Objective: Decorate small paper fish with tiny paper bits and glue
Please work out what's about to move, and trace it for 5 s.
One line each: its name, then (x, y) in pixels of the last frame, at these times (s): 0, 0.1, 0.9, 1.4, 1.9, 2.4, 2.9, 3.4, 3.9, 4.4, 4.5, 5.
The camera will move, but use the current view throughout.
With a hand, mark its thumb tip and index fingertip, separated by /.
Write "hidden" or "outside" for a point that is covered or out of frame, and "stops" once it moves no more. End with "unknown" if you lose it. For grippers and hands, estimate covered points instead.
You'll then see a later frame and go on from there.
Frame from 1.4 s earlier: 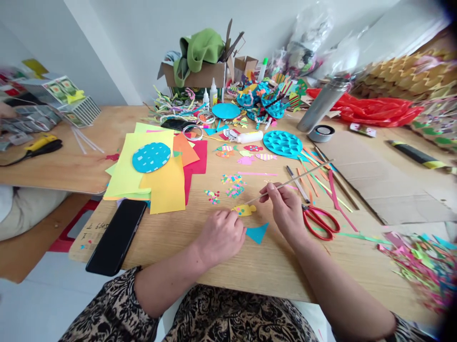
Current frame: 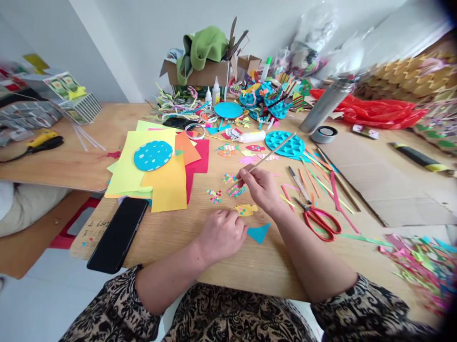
thin wooden stick: (263, 161) (268, 161) (258, 169) (261, 172) (247, 176) (243, 176) (286, 182) (293, 204) (291, 203) (289, 202) stops
left hand: (246, 225)/(239, 229) (245, 223)/(238, 227) (199, 147)/(198, 172) (202, 157)/(193, 178) (200, 155)/(191, 177) (200, 155)/(192, 177) (204, 157)/(193, 178) (233, 194)/(231, 192) (234, 206)/(237, 205) stops
right hand: (240, 169)/(237, 181) (244, 169)/(241, 181) (235, 175)/(232, 184) (241, 177)/(240, 185) (229, 184)/(227, 189) (227, 185)/(225, 191) (259, 190)/(256, 197) (267, 204)/(262, 211) (266, 204)/(261, 210) stops

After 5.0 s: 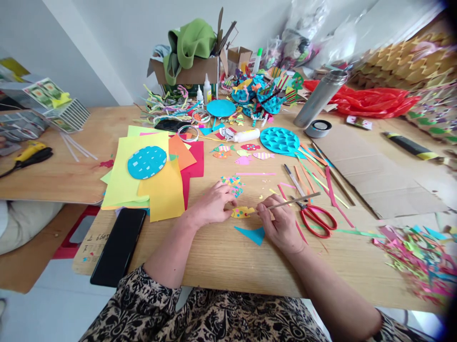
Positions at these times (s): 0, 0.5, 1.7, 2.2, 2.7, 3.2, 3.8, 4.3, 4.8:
thin wooden stick: (283, 203) (284, 202) (294, 194) (293, 193) (302, 192) (306, 192) (271, 162) (265, 155) (234, 179)
left hand: (231, 210)/(237, 210) (229, 209)/(238, 212) (228, 209)/(238, 213) (228, 209)/(238, 213) (228, 209)/(238, 213) (217, 184)/(221, 177) (209, 193)/(216, 184) (211, 193)/(217, 185) (208, 180)/(211, 178)
right hand: (260, 207)/(258, 215) (260, 205)/(259, 214) (268, 200)/(263, 206) (268, 197)/(263, 205) (280, 192)/(271, 200) (280, 191)/(272, 197) (247, 168)/(242, 175) (236, 167)/(234, 177) (216, 188)/(217, 198)

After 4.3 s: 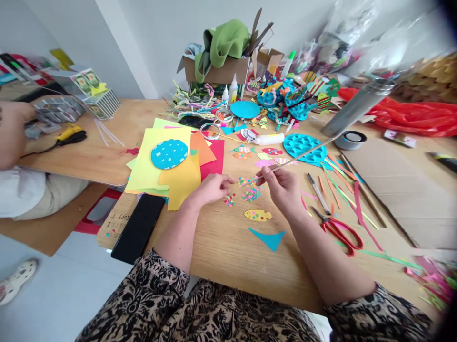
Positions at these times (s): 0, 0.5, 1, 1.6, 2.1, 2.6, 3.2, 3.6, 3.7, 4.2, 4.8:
thin wooden stick: (294, 159) (257, 180) (255, 180) (248, 174) (237, 175) (287, 175) (243, 175) (242, 175) (251, 174) (311, 199) (303, 202)
left hand: (228, 191)/(234, 185) (227, 178)/(229, 177) (224, 173)/(226, 172) (221, 169)/(223, 167) (220, 167)/(223, 166) (222, 169)/(225, 168) (219, 165)/(222, 162) (219, 165)/(222, 163) (219, 166)/(222, 163) (222, 168)/(224, 165) (237, 185)/(240, 182)
right hand: (262, 168)/(256, 178) (237, 187)/(235, 196) (234, 188)/(233, 197) (231, 182)/(232, 193) (224, 183)/(225, 192) (258, 180)/(255, 192) (227, 184)/(229, 193) (226, 182)/(227, 192) (235, 179)/(234, 189) (279, 202)/(274, 211) (277, 204)/(273, 212)

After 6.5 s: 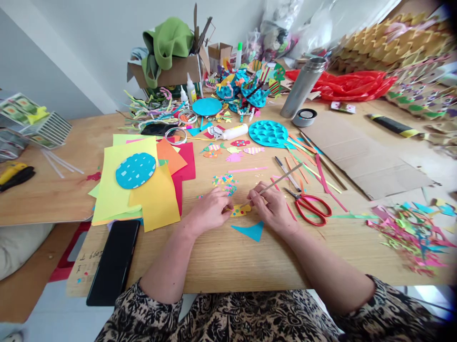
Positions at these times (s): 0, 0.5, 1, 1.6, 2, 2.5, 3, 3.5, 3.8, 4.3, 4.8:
thin wooden stick: (274, 183) (272, 184) (277, 183) (279, 185) (300, 182) (275, 207) (265, 211) (263, 214) (262, 215) (260, 213) (268, 214)
yellow dotted paper fish: (241, 210) (241, 210) (241, 210) (241, 210) (241, 210) (238, 204) (235, 204) (235, 203) (235, 204) (234, 203) (236, 198)
left hand: (229, 210)/(232, 212) (229, 210)/(232, 212) (228, 210)/(232, 212) (228, 210)/(232, 212) (228, 206)/(230, 209) (228, 212)/(227, 211) (228, 215)/(228, 213) (227, 214)/(228, 213) (226, 213)/(228, 212) (226, 213)/(228, 212) (233, 206)/(236, 193)
right hand: (252, 192)/(250, 204) (251, 192)/(249, 204) (251, 192)/(248, 203) (252, 193)/(248, 204) (267, 182)/(258, 185) (256, 200)/(251, 197) (251, 204)/(248, 204) (250, 204)/(244, 205) (251, 204)/(246, 207) (249, 203)/(245, 207) (252, 202)/(249, 202)

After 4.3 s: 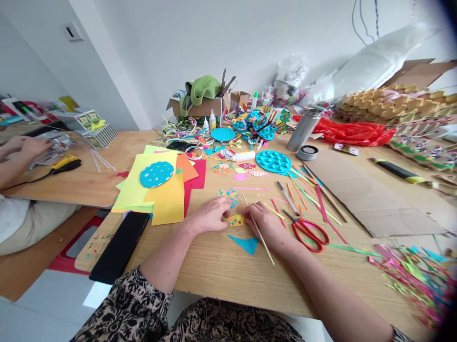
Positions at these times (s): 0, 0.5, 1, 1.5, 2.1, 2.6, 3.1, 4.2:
thin wooden stick: (258, 228) (263, 228) (274, 222) stops
yellow dotted paper fish: (236, 220) (238, 215) (240, 215) (241, 217) (241, 216) (241, 216) (241, 216) (241, 209)
left hand: (226, 222)/(228, 221) (233, 216)/(237, 206) (237, 215)/(240, 205) (239, 216)/(240, 208) (241, 215)/(234, 219) (240, 216)/(233, 219) (239, 215)/(235, 218) (240, 215)/(237, 215)
right hand: (248, 217)/(244, 220) (250, 214)/(247, 214) (246, 211)/(250, 208) (243, 213)/(249, 210) (243, 213)/(249, 211) (243, 213)/(249, 211) (244, 213)/(250, 211) (243, 213)/(252, 208)

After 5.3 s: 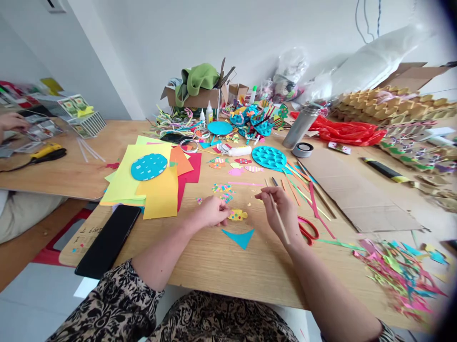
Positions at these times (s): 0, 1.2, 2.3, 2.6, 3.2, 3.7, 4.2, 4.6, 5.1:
thin wooden stick: (278, 215) (267, 186) (267, 190) (265, 191) (263, 192) (262, 193) (259, 192) (264, 191) (257, 194)
left hand: (230, 213)/(229, 219) (221, 221)/(228, 221) (232, 237)/(236, 223) stops
right hand: (262, 193)/(261, 192) (247, 197)/(245, 206) (251, 198)/(247, 206) (248, 200)/(246, 208) (245, 203)/(244, 211) (246, 202)/(244, 210) (244, 203)/(245, 212) (246, 201)/(245, 209) (242, 205)/(243, 214)

